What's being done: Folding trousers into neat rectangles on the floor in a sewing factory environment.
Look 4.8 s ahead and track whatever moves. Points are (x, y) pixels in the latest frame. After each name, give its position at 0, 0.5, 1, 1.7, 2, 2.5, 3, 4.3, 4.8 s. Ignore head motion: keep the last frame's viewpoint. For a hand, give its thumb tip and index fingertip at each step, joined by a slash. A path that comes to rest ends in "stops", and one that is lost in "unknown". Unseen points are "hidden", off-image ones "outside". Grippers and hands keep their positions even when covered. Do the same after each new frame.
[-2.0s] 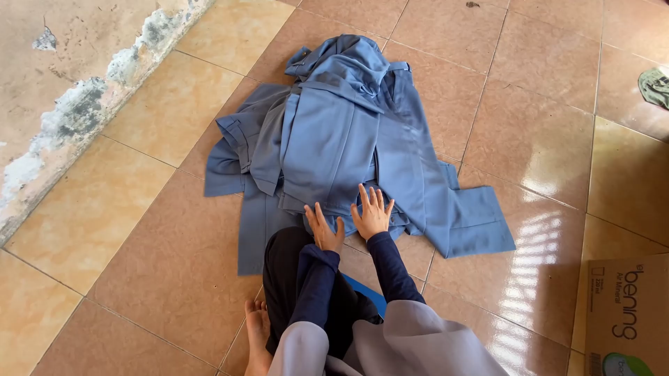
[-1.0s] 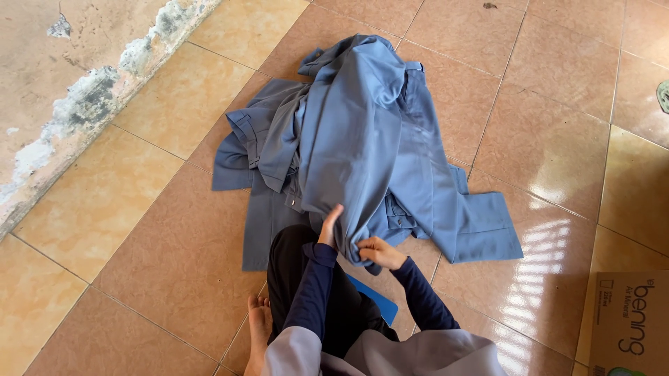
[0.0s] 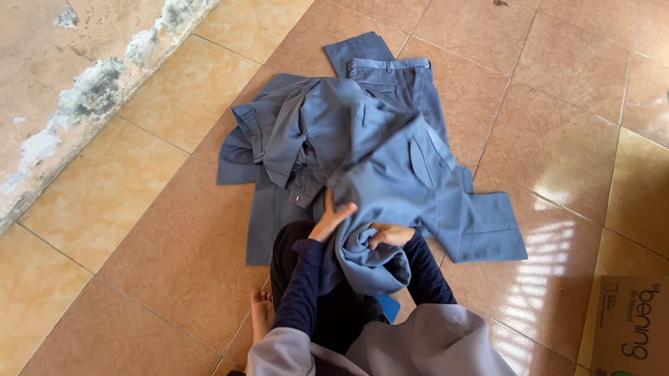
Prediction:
blue-grey trousers: (385, 198) (375, 201) (345, 211) (338, 202) (284, 209) (163, 288) (131, 339) (118, 339) outside
left hand: (356, 203)/(331, 186) (343, 211)/(347, 196) (346, 220)/(348, 205) (326, 222)/(317, 201) (264, 240)/(244, 223) (116, 362)/(73, 358) outside (139, 372)/(123, 372) (158, 352)/(138, 358)
right hand: (367, 249)/(361, 243) (381, 212)/(394, 191) (374, 241)/(370, 220) (376, 216)/(373, 210) (329, 217)/(324, 206) (224, 260)/(214, 247) (184, 302)/(187, 279) (232, 279)/(221, 269) (180, 336)/(168, 322)

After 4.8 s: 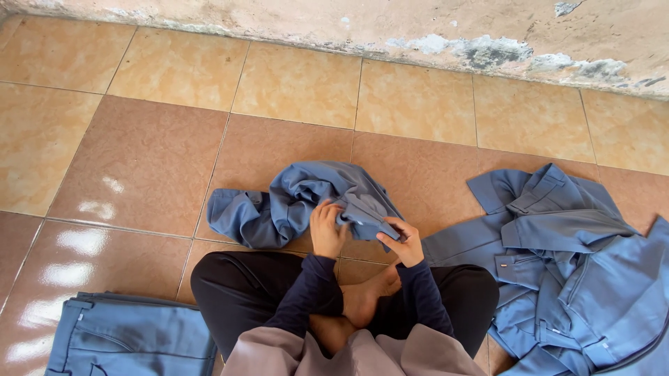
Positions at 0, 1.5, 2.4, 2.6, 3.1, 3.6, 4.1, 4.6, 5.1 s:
blue-grey trousers: (314, 198) (318, 209) (334, 201) (333, 202) (326, 199) (364, 185) (338, 207) (345, 214) (337, 213)
left hand: (349, 225)/(344, 214) (338, 213)/(321, 190) (336, 169)/(337, 165) (346, 170)/(347, 164) (364, 181)/(366, 192) (354, 177)/(363, 182) (360, 181)/(346, 171) (284, 204)/(297, 194) (305, 219)/(323, 207)
right hand: (373, 238)/(380, 224) (349, 298)/(350, 288) (436, 216)/(433, 224) (405, 227)/(399, 243) (396, 203)/(405, 206) (460, 170)/(450, 188) (372, 196)/(385, 215) (440, 198)/(428, 189) (420, 197)/(403, 188)

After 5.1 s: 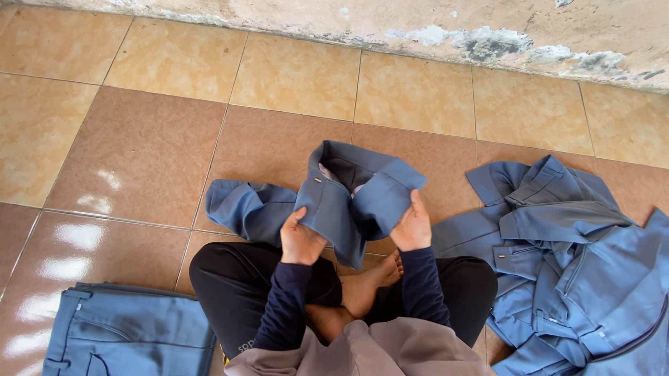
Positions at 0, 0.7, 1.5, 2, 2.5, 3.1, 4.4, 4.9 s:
blue-grey trousers: (334, 204) (311, 207) (317, 200) (312, 190) (311, 187) (371, 172) (350, 192) (351, 192)
left hand: (302, 210)/(320, 198) (347, 218)/(337, 200) (349, 210)/(340, 184) (312, 205)/(310, 183) (293, 204)/(286, 171) (291, 201)/(286, 169) (340, 236)/(340, 222) (331, 224)/(327, 216)
right hand: (416, 188)/(400, 179) (341, 227)/(335, 206) (375, 229)/(369, 229) (365, 237)/(367, 221) (342, 257)/(357, 246) (495, 156)/(499, 146) (360, 218)/(360, 217) (359, 218)/(360, 217)

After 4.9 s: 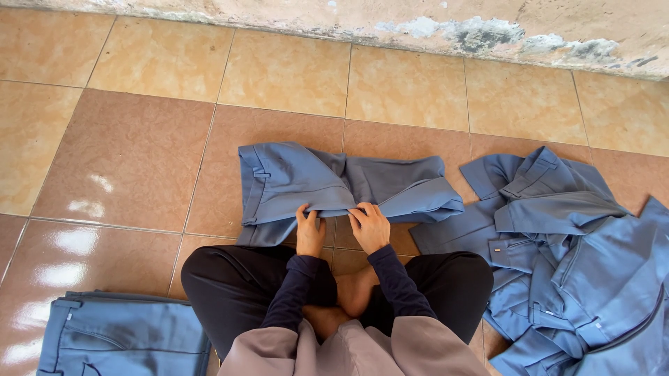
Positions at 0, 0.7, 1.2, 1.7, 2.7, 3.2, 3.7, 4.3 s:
blue-grey trousers: (343, 188) (317, 171) (317, 168) (322, 192) (320, 189) (329, 186) (326, 116) (320, 173)
left hand: (324, 221)/(319, 214) (289, 166)/(292, 164) (232, 144)/(225, 144) (224, 155)/(222, 143) (202, 150)/(199, 143) (244, 186)/(244, 180) (220, 120)/(212, 108) (269, 203)/(259, 196)
right hand: (351, 214)/(352, 213) (382, 217)/(388, 212) (464, 188)/(467, 191) (410, 236)/(410, 236) (393, 239)/(393, 233) (475, 205)/(474, 198) (503, 151)/(496, 142) (442, 208)/(442, 203)

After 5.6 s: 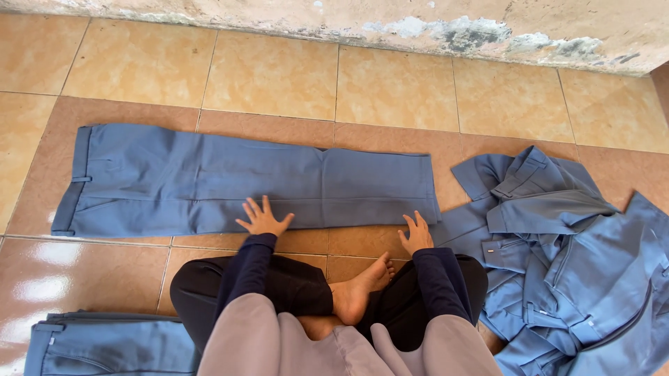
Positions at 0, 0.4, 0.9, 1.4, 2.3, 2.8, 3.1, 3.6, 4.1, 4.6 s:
blue-grey trousers: (251, 185) (252, 183) (247, 183) (246, 184) (248, 183) (249, 184) (250, 184) (266, 188) (257, 187) (254, 188)
left hand: (291, 215)/(264, 196) (294, 218)/(266, 197) (275, 220)/(244, 198) (278, 221)/(248, 199) (284, 229)/(265, 202) (285, 230)/(266, 202) (287, 231)/(266, 203) (286, 229)/(266, 204) (287, 226)/(266, 203) (351, 213)/(348, 214)
right hand: (400, 231)/(405, 215) (406, 220)/(415, 212) (406, 218)/(420, 213) (411, 214)/(418, 213) (426, 208)/(433, 209) (434, 213)/(440, 214) (434, 215)/(444, 220) (457, 220)/(462, 222) (398, 224)/(400, 213) (372, 222)/(376, 220)

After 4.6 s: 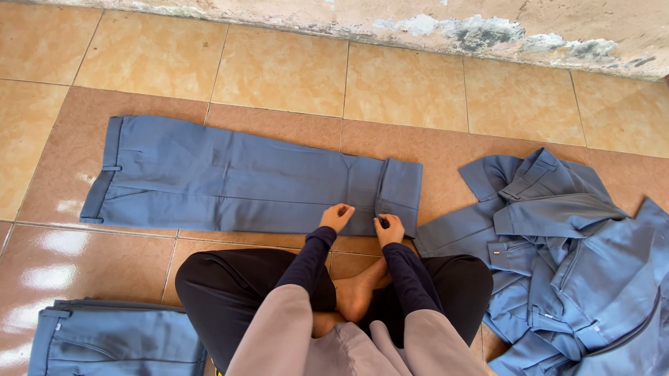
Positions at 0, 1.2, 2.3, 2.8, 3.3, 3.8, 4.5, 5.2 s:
blue-grey trousers: (259, 181) (234, 180) (221, 181) (246, 182) (329, 194) (355, 199) (337, 196) (325, 195)
left hand: (354, 208)/(352, 209) (280, 199)/(277, 199) (245, 207)/(225, 197) (263, 205)/(241, 193) (265, 204)/(244, 191) (289, 218)/(270, 193) (306, 210)/(309, 207) (353, 203)/(350, 203)
right hand: (375, 219)/(380, 216) (362, 221)/(375, 213) (339, 220)/(346, 217) (366, 217)/(374, 215) (456, 217)/(461, 218) (472, 223)/(477, 221) (398, 212)/(400, 207) (349, 217)/(353, 214)

